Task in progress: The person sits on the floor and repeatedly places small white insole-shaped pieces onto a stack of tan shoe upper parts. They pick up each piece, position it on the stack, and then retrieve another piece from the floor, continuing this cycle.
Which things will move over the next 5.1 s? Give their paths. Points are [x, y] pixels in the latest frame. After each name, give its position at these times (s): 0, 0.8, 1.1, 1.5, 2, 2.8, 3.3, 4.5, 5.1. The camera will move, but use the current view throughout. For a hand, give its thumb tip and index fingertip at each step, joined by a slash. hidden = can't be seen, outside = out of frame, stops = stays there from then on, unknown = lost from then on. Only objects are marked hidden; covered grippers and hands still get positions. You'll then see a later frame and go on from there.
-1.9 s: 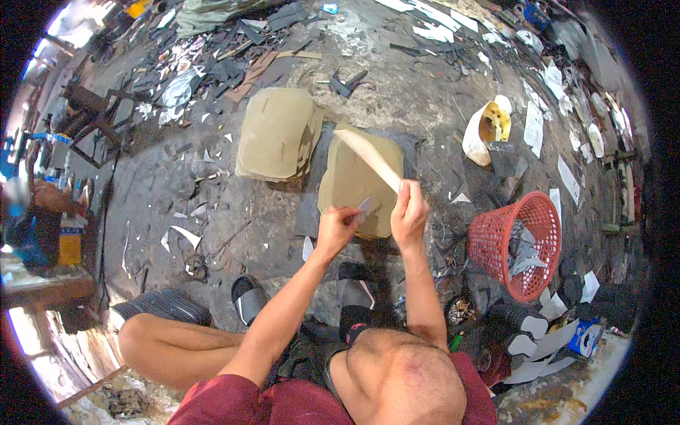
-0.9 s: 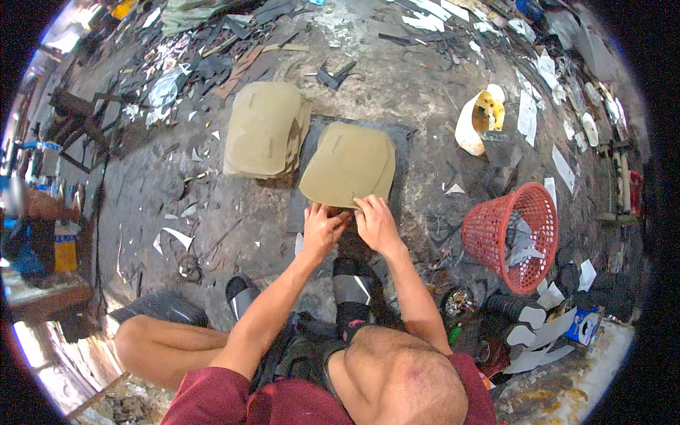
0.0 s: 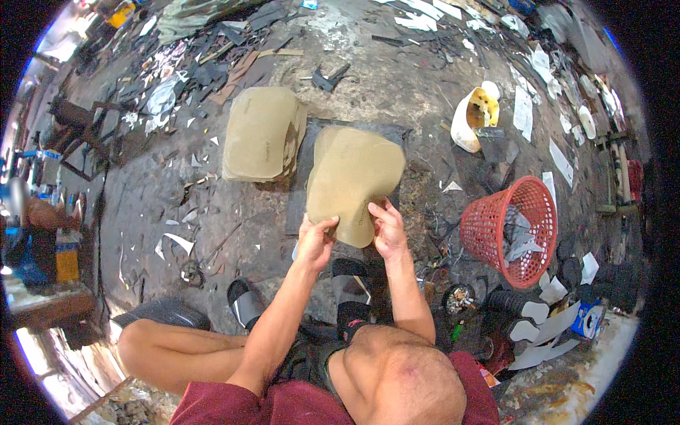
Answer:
tan shoe upper sheet: [354, 186] [259, 129] stops
tan shoe upper sheet: hidden [350, 175] [350, 175] [345, 177] [329, 213] [343, 181] [348, 182] [340, 170] [337, 170]
small white insole-shaped piece: [295, 252] [295, 252] [295, 252] [295, 252] [295, 252] [317, 237] [325, 205] [345, 208] hidden
left hand: [335, 217]/[322, 203] [252, 150]/[230, 137] [246, 169]/[226, 168] [360, 254]/[345, 223] [361, 256]/[348, 232] [321, 243]/[317, 241] [321, 217]/[318, 213] [339, 224]/[341, 211] [344, 232]/[342, 223]
right hand: [370, 205]/[370, 192] [363, 209]/[363, 198] [357, 208]/[360, 202] [372, 145]/[378, 138] [340, 240]/[338, 234] [331, 220]/[335, 211] [367, 202]/[369, 203] [362, 205]/[361, 197] [355, 209]/[354, 203]

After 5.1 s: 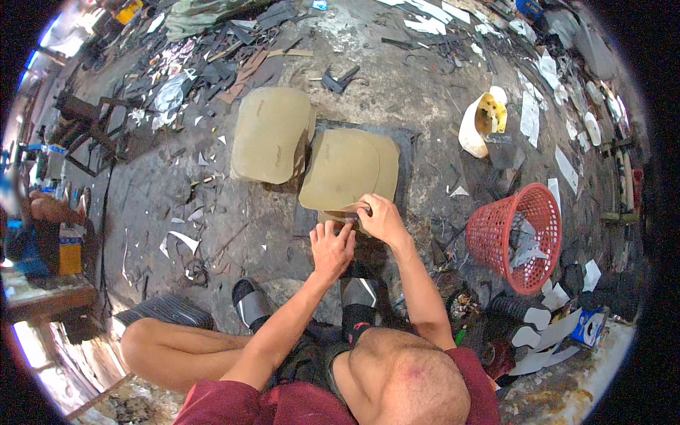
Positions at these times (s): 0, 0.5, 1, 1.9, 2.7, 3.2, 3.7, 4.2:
tan shoe upper sheet: [345, 172] [353, 171] [348, 193] [270, 133] stops
bunch of white insole-shaped pieces: hidden hidden hidden [528, 241] [507, 232] [529, 236] [562, 240] [331, 252]
left hand: [351, 235]/[349, 226] [330, 207]/[318, 197] [328, 222]/[326, 213] [321, 226]/[317, 206] [315, 219]/[311, 207] [319, 220]/[315, 208] [318, 221]/[313, 209] [274, 222]/[293, 219]
right hand: [362, 212]/[362, 206] [352, 224]/[353, 207] [368, 210]/[366, 193] [459, 212]/[470, 199] [473, 237]/[476, 212] [508, 234]/[514, 218] [547, 229]/[559, 207] [308, 249]/[313, 219]

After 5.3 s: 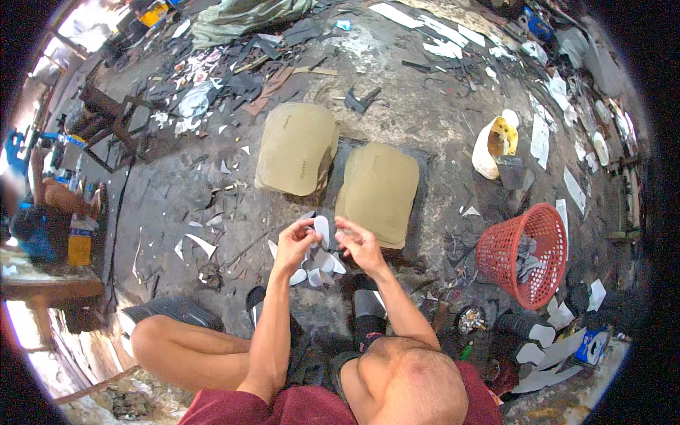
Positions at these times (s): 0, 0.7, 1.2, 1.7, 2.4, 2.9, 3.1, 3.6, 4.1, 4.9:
tan shoe upper sheet: [380, 194] [380, 194] [380, 194] [380, 194] [380, 194] [380, 194] [380, 194] [395, 153] [375, 191] [373, 189]
small white insole-shaped piece: [322, 229] [329, 252] [330, 256] [325, 246] [361, 266] [367, 231] [366, 210] [376, 217] [375, 219] hidden
left hand: [318, 234]/[316, 225] [323, 261]/[326, 257] [335, 263]/[330, 247] [316, 263]/[311, 252] [360, 274]/[357, 263] [362, 241]/[359, 235] [366, 223]/[363, 217] [374, 233]/[375, 226] [367, 238]/[375, 226] [370, 238]/[362, 232]
right hand: [338, 236]/[336, 223] [339, 245]/[335, 237] [342, 245]/[340, 238] [344, 240]/[342, 235] [366, 259]/[366, 253] [390, 232]/[393, 217] [387, 237]/[390, 216] [415, 206]/[412, 197] [395, 217]/[396, 212] [384, 236]/[384, 230]

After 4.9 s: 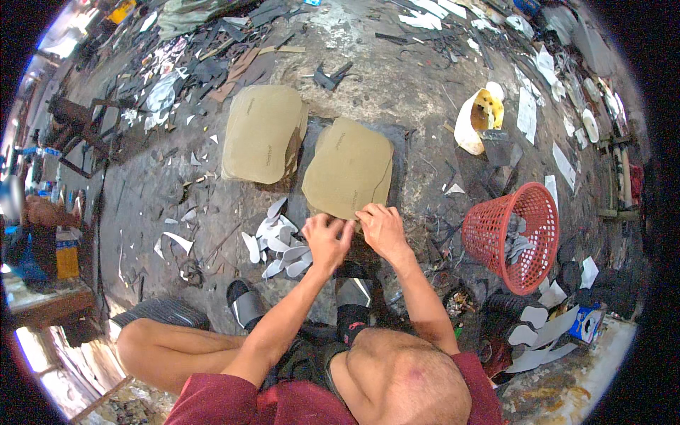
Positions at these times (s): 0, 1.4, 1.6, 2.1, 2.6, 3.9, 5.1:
tan shoe upper sheet: [346, 170] [277, 93] [256, 111] [258, 127] stops
tan shoe upper sheet: hidden [350, 180] [350, 180] [350, 180] [373, 121] [349, 174] [338, 162]
left hand: [346, 222]/[338, 217] [261, 95]/[262, 91] [252, 142]/[244, 135] [304, 215]/[294, 200] [363, 236]/[355, 214] [308, 249]/[305, 241] [340, 222]/[345, 208]
right hand: [361, 219]/[362, 213] [390, 202]/[387, 187] [371, 215]/[369, 206] [351, 227]/[354, 218] [407, 103]/[410, 105] [317, 228]/[313, 232] [363, 202]/[363, 194]

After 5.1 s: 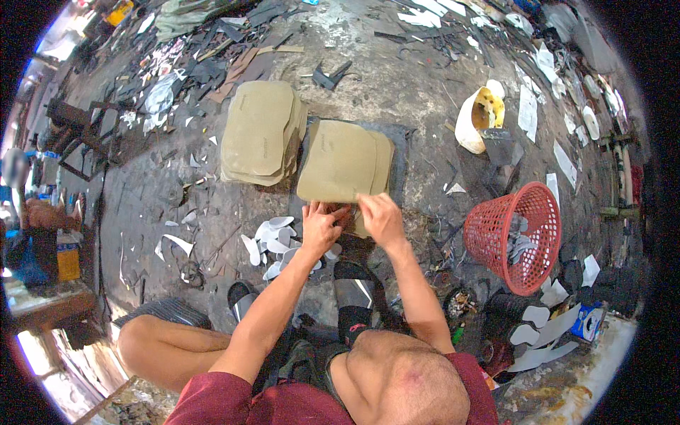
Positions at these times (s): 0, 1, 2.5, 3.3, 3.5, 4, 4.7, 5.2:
tan shoe upper sheet: [338, 163] [337, 167] [257, 128] stops
tan shoe upper sheet: hidden hidden [357, 187] [364, 181] [391, 159] [342, 169] [342, 163] [340, 170]
small white insole-shaped piece: hidden hidden hidden [326, 219] [354, 205] [351, 209] [347, 214] hidden
left hand: [341, 222]/[345, 209] [344, 217]/[333, 211] [274, 203]/[267, 185] [326, 230]/[322, 223] [352, 217]/[348, 207] [342, 228]/[344, 211] [350, 229]/[349, 218] [322, 206]/[307, 207]
right hand: [364, 203]/[364, 194] [364, 217]/[362, 209] [378, 185]/[387, 166] [384, 231]/[382, 213] [420, 189]/[417, 184] [353, 223]/[354, 210] [357, 209]/[357, 202] [354, 227]/[351, 210]

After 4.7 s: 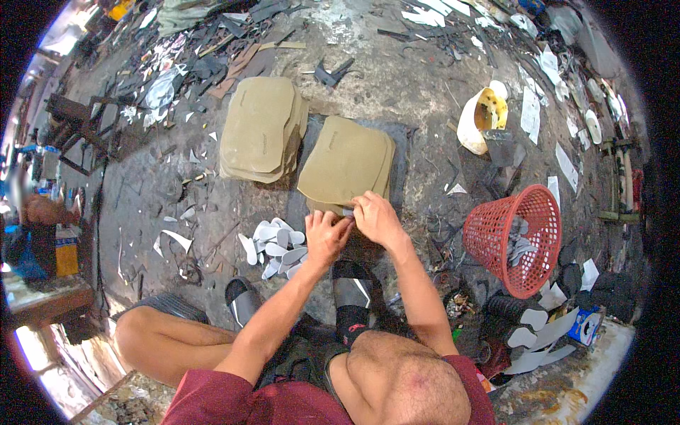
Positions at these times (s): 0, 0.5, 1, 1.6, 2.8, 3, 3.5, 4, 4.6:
tan shoe upper sheet: [342, 161] [340, 168] [349, 194] [330, 184] [259, 125] stops
tan shoe upper sheet: hidden hidden hidden hidden [344, 176] [328, 178] [350, 178] stops
small white insole-shaped piece: hidden hidden hidden hidden hidden hidden [311, 230] [314, 228] [341, 252]
left hand: [349, 228]/[348, 217] [321, 204]/[307, 204] [331, 221]/[312, 206] [315, 194]/[285, 161] [325, 256]/[328, 237] [323, 255]/[325, 243] [319, 239]/[309, 231] [317, 240]/[313, 227] [334, 251]/[330, 241]
right hand: [357, 208]/[357, 200] [353, 226]/[351, 209] [369, 200]/[364, 192] [369, 203]/[370, 188] [348, 142]/[353, 135] [320, 178]/[321, 172] [370, 226]/[376, 225] [352, 219]/[349, 216] [353, 253]/[350, 240]

